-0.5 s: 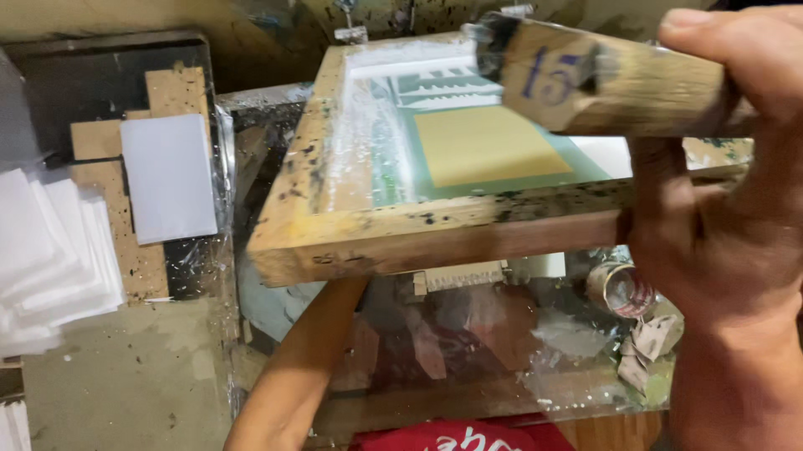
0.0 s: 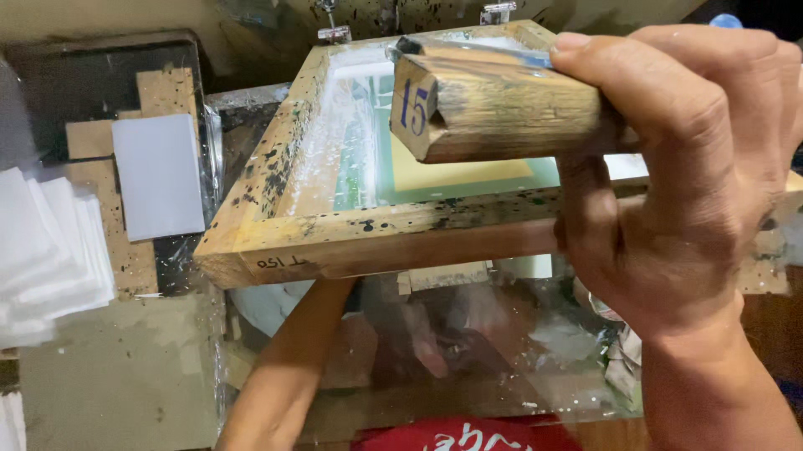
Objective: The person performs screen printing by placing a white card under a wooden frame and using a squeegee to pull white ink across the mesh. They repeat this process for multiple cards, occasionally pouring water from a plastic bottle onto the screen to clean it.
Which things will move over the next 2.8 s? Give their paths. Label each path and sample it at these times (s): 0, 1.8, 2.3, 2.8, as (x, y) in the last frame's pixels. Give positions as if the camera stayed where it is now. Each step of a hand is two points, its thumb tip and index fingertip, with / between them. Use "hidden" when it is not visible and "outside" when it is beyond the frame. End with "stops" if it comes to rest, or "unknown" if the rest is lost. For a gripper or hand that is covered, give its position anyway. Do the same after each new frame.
wooden squeegee marked 15: (527, 106) (509, 118) (506, 142) (495, 217)
wooden screen printing frame: (470, 157) (413, 178) (420, 175) (423, 190)
left hand: (335, 218)/(319, 206) (392, 230)/(396, 229) (296, 267)/(278, 269) (389, 306)/(378, 269)
right hand: (604, 134)/(580, 54) (530, 138)/(549, 98) (537, 155)/(549, 115) (552, 256)/(558, 213)

